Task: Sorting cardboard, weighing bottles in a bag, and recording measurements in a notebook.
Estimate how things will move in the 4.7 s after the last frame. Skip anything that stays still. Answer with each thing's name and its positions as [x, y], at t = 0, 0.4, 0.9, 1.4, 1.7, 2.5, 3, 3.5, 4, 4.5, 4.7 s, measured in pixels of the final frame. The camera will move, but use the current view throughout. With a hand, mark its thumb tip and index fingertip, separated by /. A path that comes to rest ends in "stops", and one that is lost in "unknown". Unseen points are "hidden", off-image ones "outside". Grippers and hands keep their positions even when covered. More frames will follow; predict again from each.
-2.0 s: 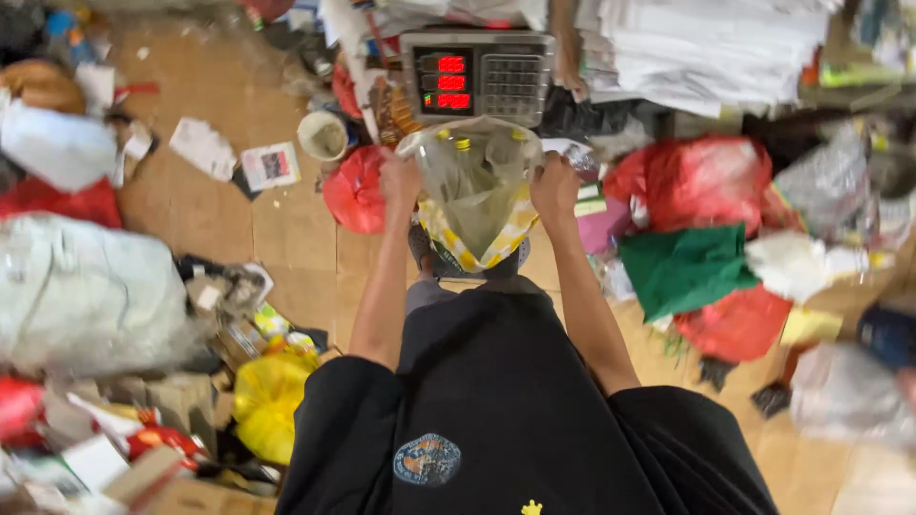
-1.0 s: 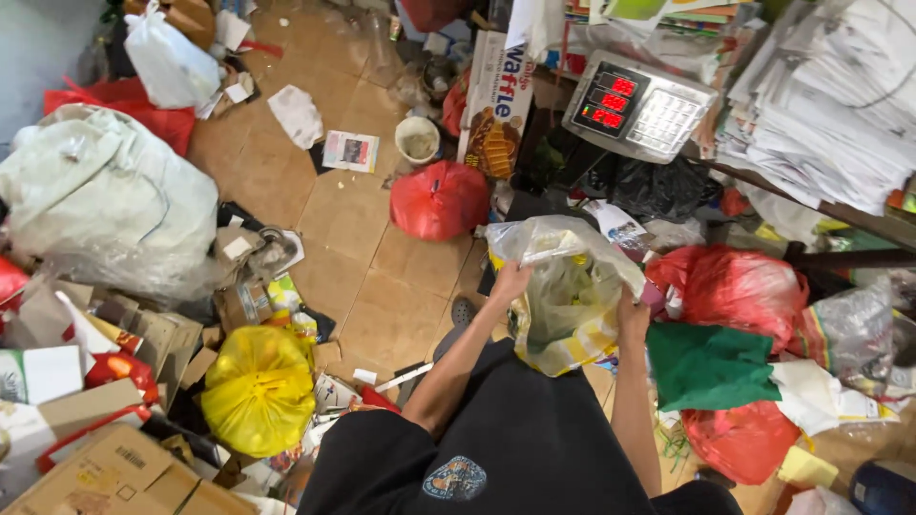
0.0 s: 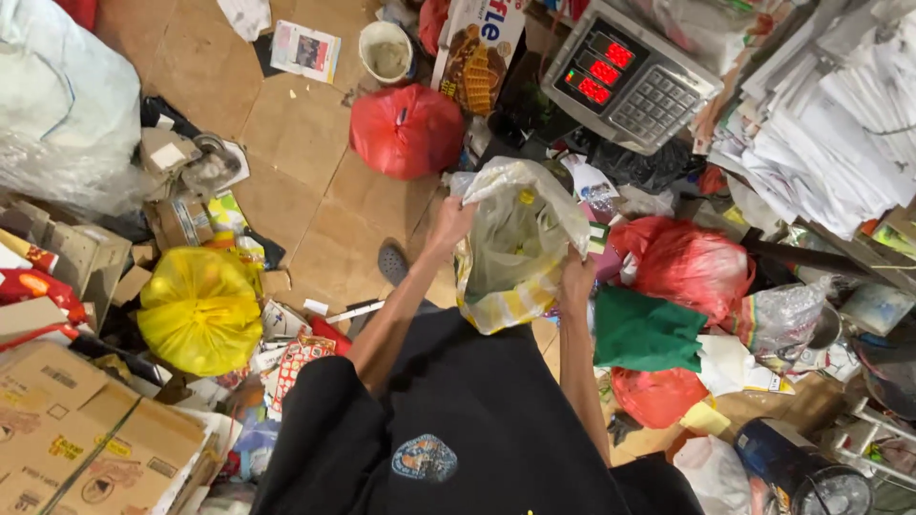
yellow and white sack of bottles: [517, 245] [448, 223] [252, 126] [74, 20] outside outside outside outside outside outside outside
left hand: [474, 198]/[476, 196] [360, 184]/[366, 200] [61, 88]/[90, 107] outside outside outside outside outside outside outside outside
right hand: [574, 238]/[564, 247] [464, 188]/[464, 202] [181, 57]/[186, 69] outside outside outside outside outside outside outside outside

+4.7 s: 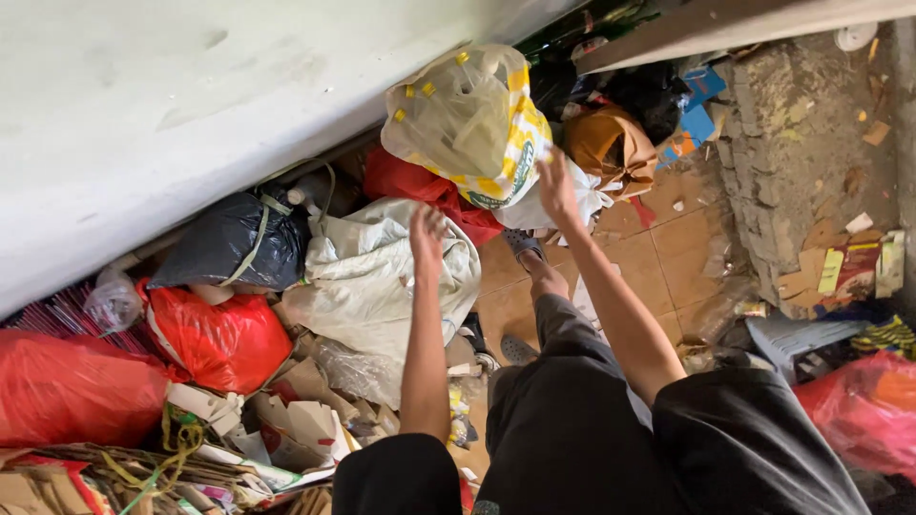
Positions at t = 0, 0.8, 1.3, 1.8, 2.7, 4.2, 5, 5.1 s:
left hand: [418, 210]/[424, 203] [517, 361]/[516, 350] [615, 463]/[615, 450] outside outside outside outside outside
right hand: [539, 161]/[547, 146] [558, 385]/[573, 366] [620, 505]/[640, 499] outside outside outside outside outside

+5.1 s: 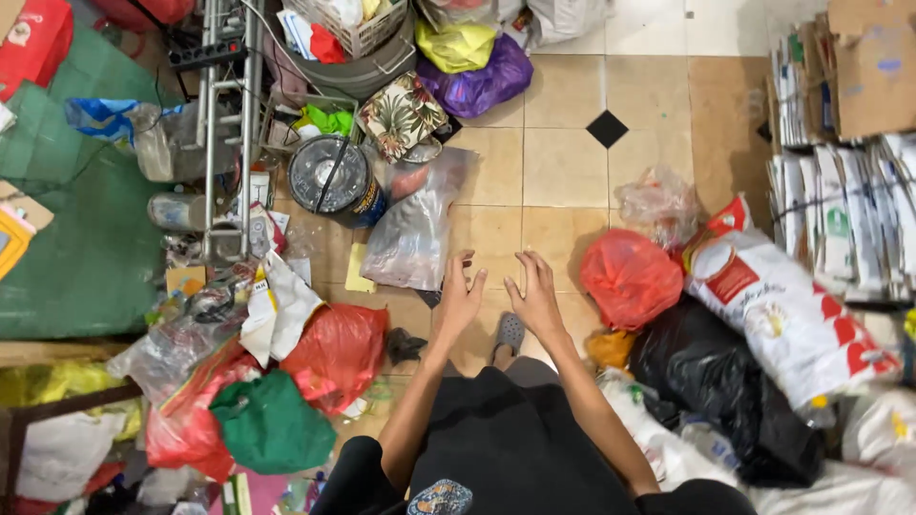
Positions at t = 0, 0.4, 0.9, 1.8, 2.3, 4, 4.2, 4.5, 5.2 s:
left hand: [483, 271]/[469, 252] [524, 180]/[510, 163] [605, 12]/outside outside outside outside outside outside outside
right hand: [507, 280]/[519, 254] [545, 180]/[556, 152] [618, 31]/[633, 2] outside outside unknown

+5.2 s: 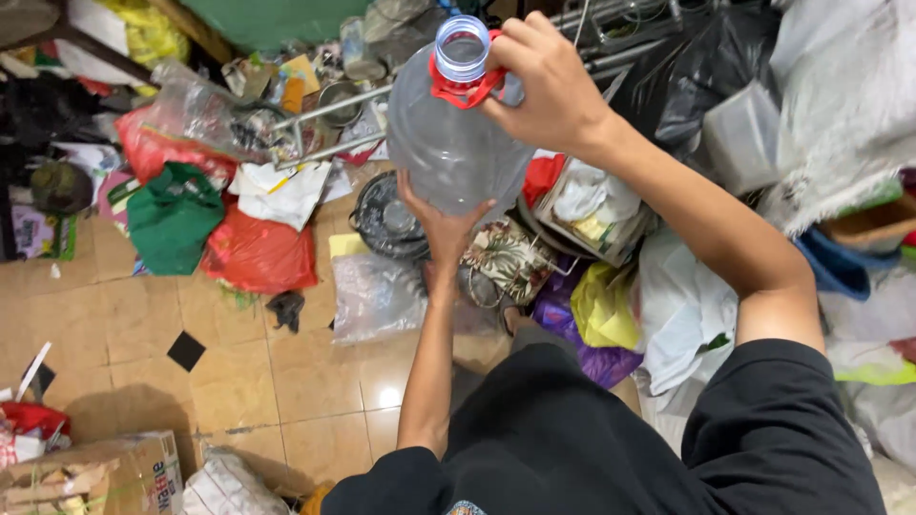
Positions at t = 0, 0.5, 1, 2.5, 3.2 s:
large clear plastic jug with red handle: [458, 126] [325, 323] [245, 445] outside outside
left hand: [492, 203]/[406, 171] [407, 347]/[296, 338] [342, 418]/[235, 465] outside outside
right hand: [490, 92]/[508, 78] [344, 355]/[351, 352] [270, 501]/[249, 501] outside outside

